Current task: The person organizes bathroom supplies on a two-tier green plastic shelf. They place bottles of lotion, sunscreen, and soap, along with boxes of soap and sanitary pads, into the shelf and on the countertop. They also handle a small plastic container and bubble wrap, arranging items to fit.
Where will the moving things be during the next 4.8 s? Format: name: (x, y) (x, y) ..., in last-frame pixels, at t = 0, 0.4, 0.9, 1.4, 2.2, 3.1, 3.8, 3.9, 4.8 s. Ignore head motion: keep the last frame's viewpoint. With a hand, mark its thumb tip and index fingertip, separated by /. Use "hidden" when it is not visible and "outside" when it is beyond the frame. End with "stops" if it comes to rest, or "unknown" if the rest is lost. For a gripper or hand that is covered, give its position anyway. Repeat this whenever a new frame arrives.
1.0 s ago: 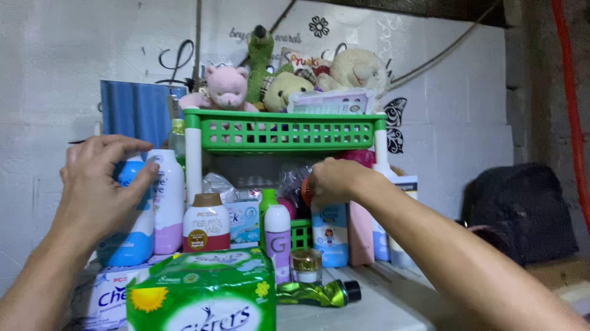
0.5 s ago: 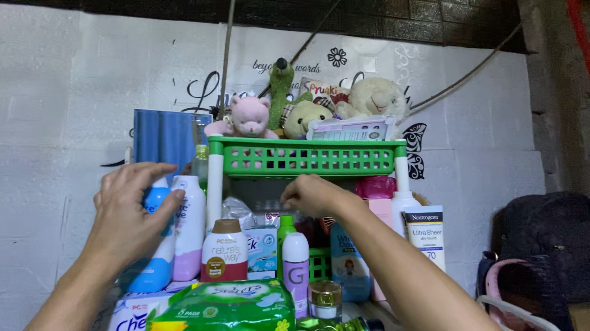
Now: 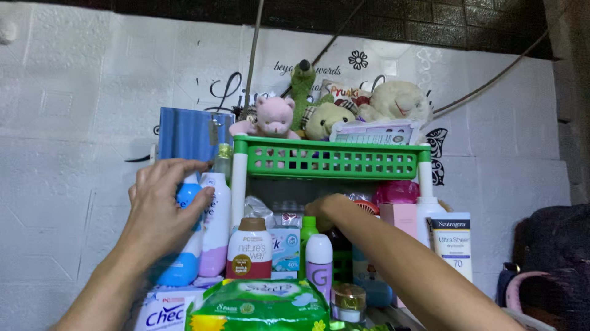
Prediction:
pink plastic case: hidden hidden hidden (304, 190) outside (93, 330) (93, 330) (93, 330) hidden
bright green plastic bottle: (308, 241) (308, 241) (308, 241) (308, 241) (308, 241) (308, 241) (311, 243) (308, 245) (343, 200)
left hand: (208, 192)/(202, 169) (210, 191)/(202, 164) (211, 194)/(193, 175) (204, 194)/(180, 170) outside/(10, 279) outside/(48, 280) (162, 211)/(142, 165) (166, 191)/(140, 153) (191, 208)/(178, 150)
right hand: (311, 233)/(315, 224) (302, 223)/(311, 214) (299, 212)/(313, 197) (317, 196)/(314, 167) (287, 243)/(272, 174) (318, 190)/(323, 189) (309, 215)/(304, 209) (309, 219)/(304, 212) (350, 173)/(347, 160)

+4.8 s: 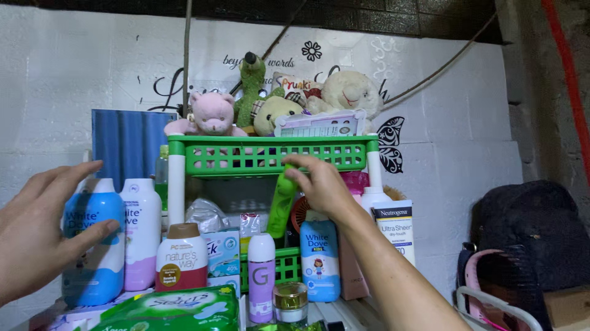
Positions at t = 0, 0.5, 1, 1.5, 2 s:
bright green plastic bottle: (282, 202) (275, 234) (269, 236) stops
left hand: (112, 225)/(92, 163) (115, 252)/(95, 183) (115, 270)/(91, 195) (116, 275)/(90, 190) (117, 280)/(94, 187)
right hand: (287, 175)/(285, 161) (274, 214)/(270, 208) (272, 216)/(268, 212) (273, 219)/(271, 217) (271, 213)/(268, 212)

